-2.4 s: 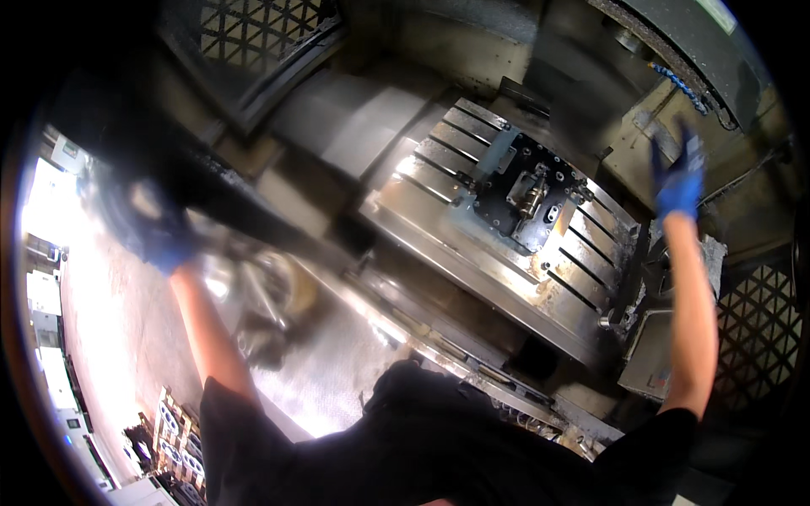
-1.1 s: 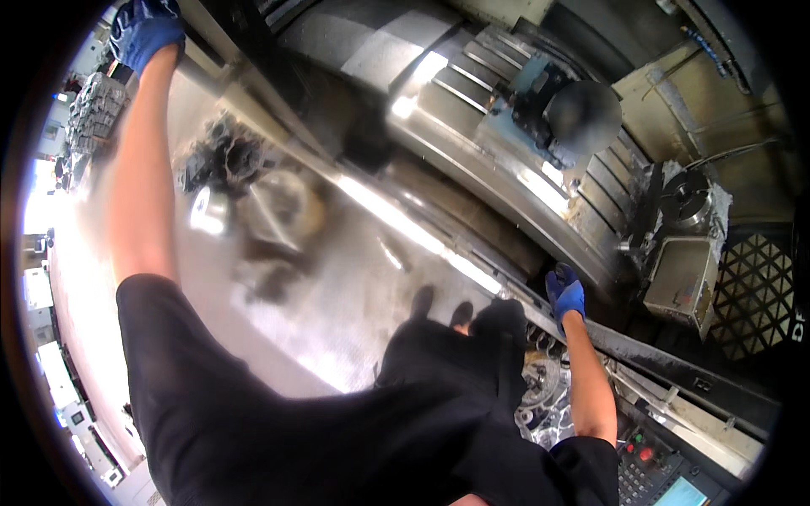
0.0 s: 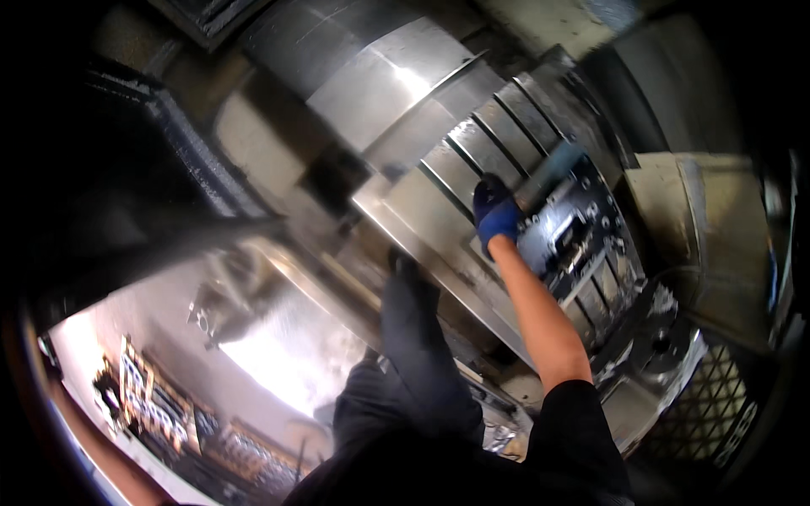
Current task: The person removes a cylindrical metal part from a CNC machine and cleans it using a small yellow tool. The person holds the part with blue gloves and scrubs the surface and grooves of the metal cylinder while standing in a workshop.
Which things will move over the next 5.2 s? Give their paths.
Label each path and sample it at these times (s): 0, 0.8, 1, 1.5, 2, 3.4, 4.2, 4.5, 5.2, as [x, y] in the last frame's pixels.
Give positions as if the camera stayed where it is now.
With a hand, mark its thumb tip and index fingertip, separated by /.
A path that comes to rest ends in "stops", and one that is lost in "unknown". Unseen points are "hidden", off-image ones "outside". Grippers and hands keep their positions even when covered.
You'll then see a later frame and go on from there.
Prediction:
left hand: [56, 286]/[42, 273] [330, 102]/[329, 95] [353, 88]/[351, 81] [357, 110]/[354, 110] [266, 168]/[268, 178] outside [465, 34]/[477, 31] [483, 38]/[492, 37] [487, 24]/[484, 29]
right hand: [480, 186]/[482, 177] [451, 90]/[459, 110] [469, 113]/[479, 117] [483, 116]/[494, 123] [468, 122]/[475, 125] [443, 112]/[447, 114] [415, 129]/[421, 135] [395, 151]/[400, 154] [429, 102]/[442, 109]

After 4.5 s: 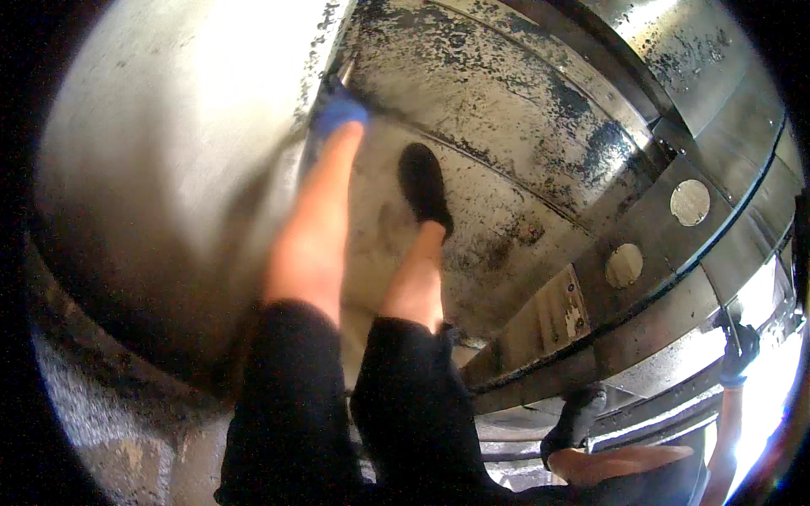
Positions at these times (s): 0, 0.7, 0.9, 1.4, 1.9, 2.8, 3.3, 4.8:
steel tapered tool holder with boring bar: [342, 78] [426, 175] [687, 348] [722, 470] [710, 489] [708, 490] [707, 487] [715, 468]
left hand: [350, 95]/[327, 79] [410, 172]/[412, 158] [711, 306]/[695, 263] unknown
right hand: [735, 334]/[739, 329] [716, 320]/[730, 309] [717, 305]/[726, 295] [679, 431]/[691, 423] [646, 488]/[668, 477] [657, 471]/[669, 461] [665, 450]/[679, 439] [667, 458]/[674, 447]

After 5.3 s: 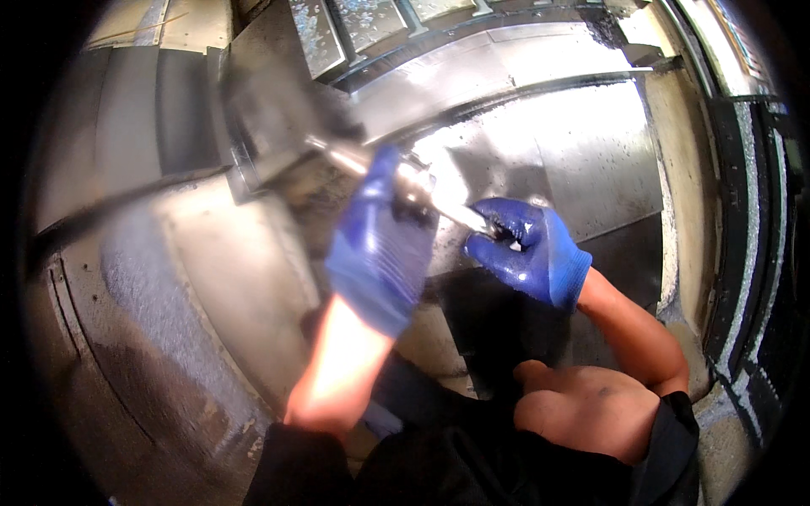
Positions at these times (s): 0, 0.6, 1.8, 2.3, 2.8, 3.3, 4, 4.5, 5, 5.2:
steel tapered tool holder with boring bar: [408, 183] [470, 244] [461, 270] [522, 188] outside outside outside outside outside outside
left hand: [386, 156]/[404, 168] [456, 265]/[417, 219] [466, 291]/[463, 262] [555, 176]/[539, 186] [675, 7]/[620, 8] outside outside outside outside outside
right hand: [470, 243]/[468, 227] [482, 273]/[490, 271] [532, 266]/[526, 262] [652, 160]/[653, 162] [635, 143]/[624, 160] [635, 151]/[627, 164] [689, 42]/[700, 43] [697, 45]/[705, 52] [700, 48]/[702, 55] [702, 52]/[704, 59]

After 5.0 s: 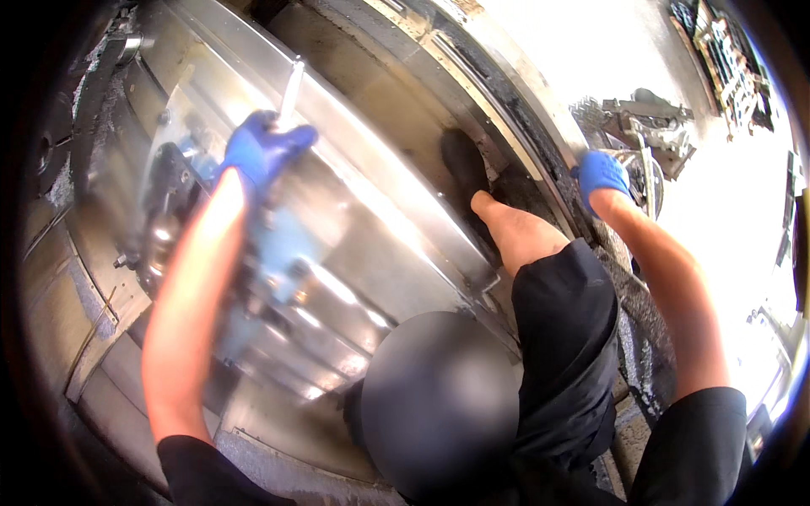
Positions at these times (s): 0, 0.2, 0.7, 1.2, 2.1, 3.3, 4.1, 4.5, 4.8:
steel tapered tool holder with boring bar: [280, 130] [283, 139] [282, 180] [271, 192] [122, 53] hidden hidden hidden hidden
left hand: [314, 133]/[280, 121] [309, 143]/[286, 140] [307, 174]/[277, 167] [295, 197]/[276, 186] [157, 31]/[171, 35] unknown
right hand: [581, 169]/[585, 168] [584, 175]/[587, 175] [580, 189]/[581, 183] [570, 190]/[575, 185] [677, 66]/[675, 73] unknown

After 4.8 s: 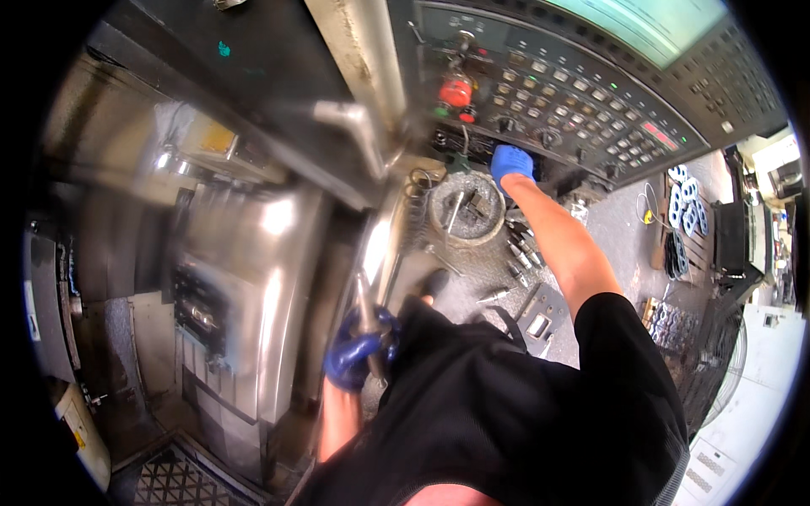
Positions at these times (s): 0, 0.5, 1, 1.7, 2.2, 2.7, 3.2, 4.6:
steel tapered tool holder with boring bar: [371, 329] [355, 289] [434, 259] [557, 309] [558, 327] [540, 344] [539, 331] [540, 336]
small yellow-handled Torx key: [495, 175] [511, 205] [527, 239] [615, 345] [641, 354] [647, 349] [646, 355] [647, 337]
left hand: [374, 342]/[382, 316] [360, 300]/[370, 273] [435, 285]/[445, 256] [563, 325]/[569, 297] [565, 316]/[570, 319] [547, 309]/[549, 346] [552, 303]/[555, 326] [549, 303]/[549, 337]
right hand: [490, 152]/[495, 153] [491, 146]/[495, 137] [518, 243]/[519, 229] [593, 340]/[596, 325] [612, 349]/[617, 330] [620, 340]/[622, 318] [619, 355]/[615, 339] [616, 332]/[616, 315]

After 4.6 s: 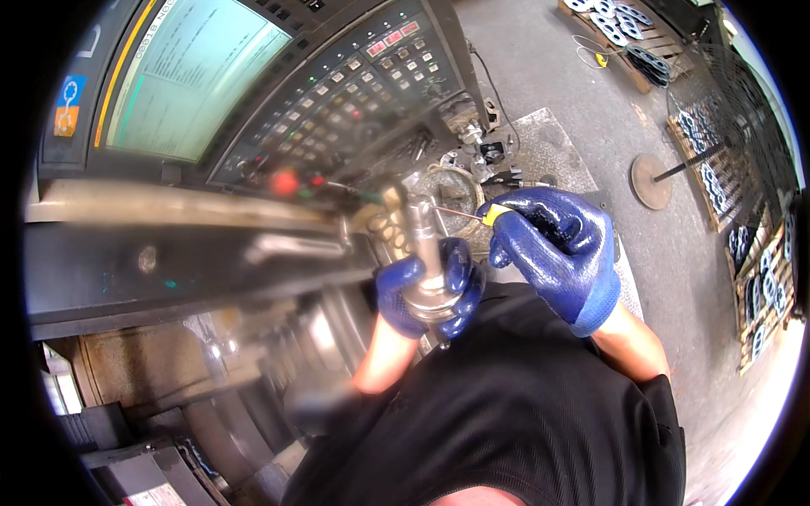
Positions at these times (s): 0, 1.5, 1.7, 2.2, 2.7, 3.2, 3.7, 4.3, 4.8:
steel tapered tool holder with boring bar: [430, 291] [430, 293] [429, 293] [443, 264] [454, 232] [503, 261] [477, 218] [426, 205] [431, 197]
small yellow-handled Torx key: [494, 215] [493, 231] [494, 231] [516, 211] [532, 208] [513, 196] [529, 206] [547, 219] [562, 251]
left hand: [400, 265]/[454, 281] [406, 268]/[452, 277] [402, 267]/[450, 277] [415, 250]/[454, 231] [457, 236]/[471, 200] [455, 245]/[478, 231] [481, 249]/[471, 177] [387, 189]/[424, 167] [373, 194]/[414, 164]
right hand: [499, 228]/[492, 211] [509, 252]/[496, 209] [512, 246]/[496, 212] [520, 224]/[513, 201] [540, 211]/[528, 201] [517, 204]/[513, 192] [481, 202]/[469, 203] [553, 224]/[541, 218] [568, 259]/[555, 240]

